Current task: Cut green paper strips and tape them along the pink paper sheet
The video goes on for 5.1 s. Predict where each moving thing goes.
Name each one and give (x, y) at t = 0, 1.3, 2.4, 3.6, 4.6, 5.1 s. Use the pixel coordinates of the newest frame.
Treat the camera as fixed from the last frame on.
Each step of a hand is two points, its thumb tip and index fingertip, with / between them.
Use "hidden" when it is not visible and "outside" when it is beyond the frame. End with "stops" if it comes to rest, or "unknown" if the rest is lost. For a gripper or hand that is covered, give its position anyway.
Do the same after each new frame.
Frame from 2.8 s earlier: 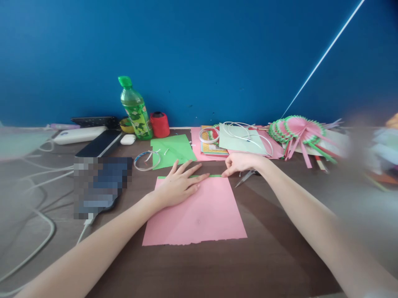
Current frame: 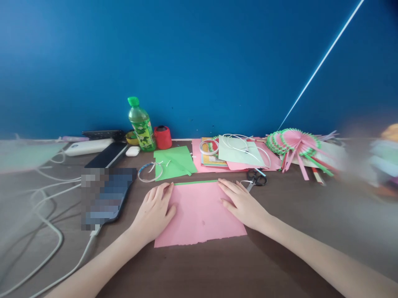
pale green paper sheet: (239, 151) (239, 151) (229, 138) (191, 167) (170, 146) (172, 146)
black-handled scissors: (252, 180) (252, 180) (252, 180) (253, 184) (225, 166) (219, 168)
left hand: (172, 203)/(174, 186) (179, 195)/(182, 182) (178, 163)/(178, 153) (176, 169)/(177, 165) (157, 156)/(159, 152) (158, 156)/(159, 150)
right hand: (222, 200)/(215, 184) (219, 186)/(219, 184) (248, 115)/(244, 123) (264, 177)/(253, 178) (220, 172)/(221, 174) (215, 174)/(219, 176)

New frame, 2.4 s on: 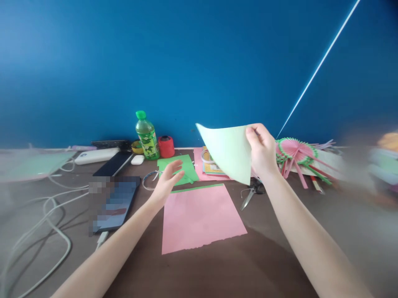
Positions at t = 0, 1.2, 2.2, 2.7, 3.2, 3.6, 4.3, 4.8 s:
pale green paper sheet: (229, 149) (194, 176) (175, 156) stops
black-handled scissors: (253, 191) (254, 193) (226, 175) (220, 177) stops
left hand: (183, 172)/(182, 163) (180, 178)/(182, 174) (163, 166)/(165, 161) stops
right hand: (245, 131)/(242, 137) (264, 186)/(254, 186) (222, 180)/(223, 183) (217, 183)/(221, 184) stops

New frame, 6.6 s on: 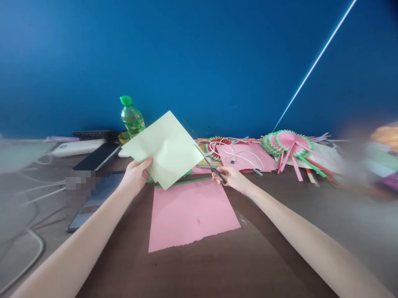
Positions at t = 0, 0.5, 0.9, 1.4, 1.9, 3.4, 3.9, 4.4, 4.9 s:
pale green paper sheet: (166, 150) (168, 152) (173, 154) (177, 157) (177, 157) (183, 165) stops
left hand: (153, 157)/(153, 153) (154, 159)/(155, 154) (159, 161)/(160, 156) (163, 163)/(164, 158) (164, 163)/(164, 158) (172, 170)/(173, 165) stops

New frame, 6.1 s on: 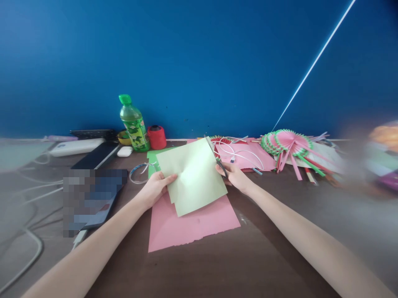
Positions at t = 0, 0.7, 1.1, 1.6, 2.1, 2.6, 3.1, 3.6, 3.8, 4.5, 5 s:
pale green paper sheet: (192, 175) (157, 147) (166, 153) (170, 158) stops
black-handled scissors: (218, 161) (215, 176) (203, 196) (206, 199) stops
thin roll of tape: (140, 173) hidden hidden hidden (174, 177) (187, 172) (192, 172) (199, 171) (201, 175) (199, 180) (199, 180)
pale green paper strip: hidden (212, 168) (212, 168) (214, 168) (213, 168) (205, 175) (208, 179) stops
left hand: (179, 176)/(181, 173) (153, 159)/(156, 154) (152, 169)/(155, 173) (149, 173)/(146, 178) (175, 174)/(170, 178) (185, 173)/(187, 174) (179, 171)/(184, 176) (193, 179)/(200, 181) (202, 191)/(207, 170) (206, 195)/(200, 164) (207, 193)/(207, 170)
right hand: (214, 165)/(220, 174) (215, 184)/(214, 180) (217, 203)/(211, 190) (215, 193)/(209, 191) (217, 175)/(212, 177) (215, 177)/(210, 177) (221, 168)/(215, 170) (216, 174)/(206, 165) (212, 175)/(203, 161) (209, 184)/(199, 179) (207, 183)/(198, 175)

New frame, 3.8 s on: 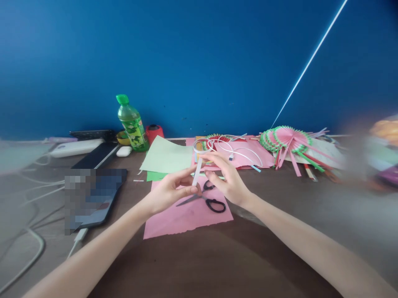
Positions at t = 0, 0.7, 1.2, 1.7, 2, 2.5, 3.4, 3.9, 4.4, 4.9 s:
thin roll of tape: (197, 172) (195, 177) (195, 177) (198, 181) (198, 183) (198, 183) (199, 189) (198, 196) (195, 198) (196, 203)
left hand: (198, 187)/(203, 166) (202, 191)/(197, 161) (203, 189)/(203, 167) (202, 185)/(196, 177) (204, 182)/(201, 183) (201, 182)/(197, 187) (205, 184)/(199, 172) (195, 181)/(195, 177) (195, 183)/(197, 189) (194, 188)/(193, 196)
right hand: (208, 171)/(199, 158) (205, 180)/(194, 175) (203, 180)/(194, 172) (205, 173)/(203, 176) (206, 172)/(205, 174) (203, 174)/(206, 171) (201, 178)/(202, 177) (200, 182)/(200, 185) (203, 183)/(202, 187) (202, 189)/(200, 198)

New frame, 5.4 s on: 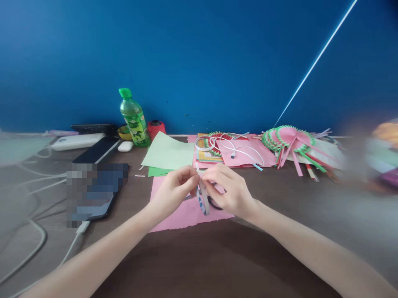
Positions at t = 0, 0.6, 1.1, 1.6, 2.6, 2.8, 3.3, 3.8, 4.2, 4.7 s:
thin roll of tape: (203, 197) (204, 194) (208, 203) (199, 186) (197, 192) (198, 194) (199, 180) (198, 182) stops
left hand: (199, 176)/(197, 188) (198, 178)/(197, 187) (203, 175)/(199, 189) (197, 171)/(194, 183) (199, 175)/(197, 185) (199, 172)/(197, 181) (203, 184)/(197, 177) (197, 179)/(198, 170) (201, 178)/(198, 179) (200, 176)/(197, 181)
right hand: (208, 181)/(203, 188) (204, 179)/(206, 181) (208, 180)/(208, 185) (205, 179)/(207, 178) (205, 182)/(206, 188) (204, 182)/(204, 188) (205, 177)/(205, 180) (203, 179)/(204, 181) (203, 178)/(204, 181) (201, 180)/(201, 178)

